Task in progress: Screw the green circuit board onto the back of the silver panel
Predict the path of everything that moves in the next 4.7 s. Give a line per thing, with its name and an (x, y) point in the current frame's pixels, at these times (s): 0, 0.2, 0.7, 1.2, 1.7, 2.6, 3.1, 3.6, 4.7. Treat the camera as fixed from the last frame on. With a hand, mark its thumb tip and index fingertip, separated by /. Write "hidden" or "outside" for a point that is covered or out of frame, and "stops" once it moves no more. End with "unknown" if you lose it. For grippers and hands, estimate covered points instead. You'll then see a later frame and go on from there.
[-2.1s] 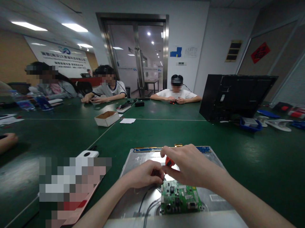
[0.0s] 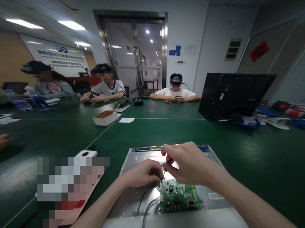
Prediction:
red and black screwdriver: (169, 161) (169, 161) (168, 162) (168, 163) (168, 163) (169, 161) (168, 162) (169, 161) (175, 153)
left hand: (157, 183)/(162, 182) (157, 182)/(162, 182) (157, 182)/(162, 181) (157, 182)/(161, 181) (158, 183)/(161, 181) (160, 183)/(161, 183) (159, 183)/(162, 182) (160, 183)/(163, 183) (159, 165)/(158, 165)
right hand: (168, 165)/(166, 160) (162, 165)/(166, 159) (165, 165)/(163, 159) (162, 169)/(164, 161) (166, 164)/(163, 160) (167, 163)/(165, 160) (163, 164)/(164, 159) (166, 164)/(163, 159) (169, 156)/(170, 150)

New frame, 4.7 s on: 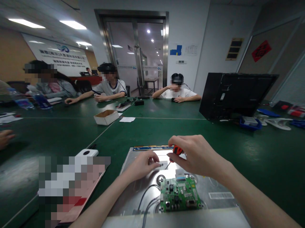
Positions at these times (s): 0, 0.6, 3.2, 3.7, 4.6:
red and black screwdriver: (176, 152) (178, 151) (171, 181) (168, 188) (166, 191)
left hand: (159, 165)/(158, 165) (153, 164)/(154, 166) (158, 210)/(163, 213) (158, 210)/(162, 211) (158, 210)/(164, 209)
right hand: (170, 155)/(170, 149) (172, 154)/(173, 149) (165, 192)/(164, 185) (162, 196)/(166, 191) (166, 199)/(166, 195)

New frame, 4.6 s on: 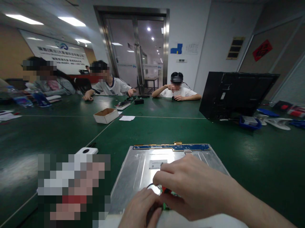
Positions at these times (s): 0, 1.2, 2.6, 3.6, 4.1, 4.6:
right hand: (166, 197)/(166, 194) (166, 199)/(170, 195) (169, 202)/(167, 195) (168, 197)/(166, 192) (173, 203)/(168, 196) (170, 203)/(168, 195)

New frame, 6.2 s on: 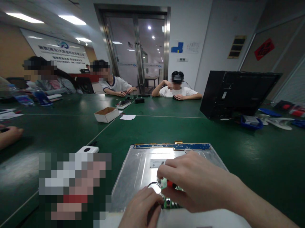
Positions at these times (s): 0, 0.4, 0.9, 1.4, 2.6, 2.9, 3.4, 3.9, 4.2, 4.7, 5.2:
right hand: (167, 193)/(167, 188) (173, 197)/(167, 191) (173, 198)/(167, 190) (171, 199)/(168, 190) (175, 201)/(169, 192) (165, 196)/(169, 189) (168, 193)/(167, 187) (173, 198)/(166, 190) (164, 197)/(168, 188) (164, 193)/(167, 185) (171, 195)/(167, 191)

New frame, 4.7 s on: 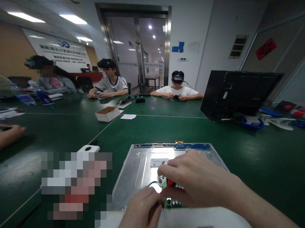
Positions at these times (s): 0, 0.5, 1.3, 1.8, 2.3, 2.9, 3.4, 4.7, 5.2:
red and black screwdriver: (171, 183) (170, 186) (173, 183) (173, 183) (173, 183) (172, 184) (172, 183) (170, 187) (171, 189)
right hand: (165, 192)/(168, 185) (171, 194)/(168, 191) (164, 194)/(170, 184) (164, 195)/(171, 184) (166, 195)/(166, 185) (165, 198)/(166, 185) (165, 198)/(163, 180) (172, 201)/(168, 190) (166, 204)/(170, 192)

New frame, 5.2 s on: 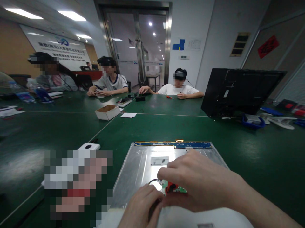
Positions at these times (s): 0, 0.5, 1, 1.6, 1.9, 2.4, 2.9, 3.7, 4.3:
left hand: (160, 203)/(166, 205) (158, 204)/(166, 205) (159, 203)/(166, 206) (159, 202)/(166, 202) (159, 203)/(166, 203) (160, 201)/(167, 198) (159, 203)/(166, 205) stops
right hand: (166, 202)/(170, 190) (167, 194)/(170, 186) (170, 193)/(167, 187) (162, 191)/(166, 185) (167, 195)/(164, 187) (166, 194)/(166, 195) (162, 196)/(170, 185) (163, 192)/(172, 187) (164, 197)/(171, 188)

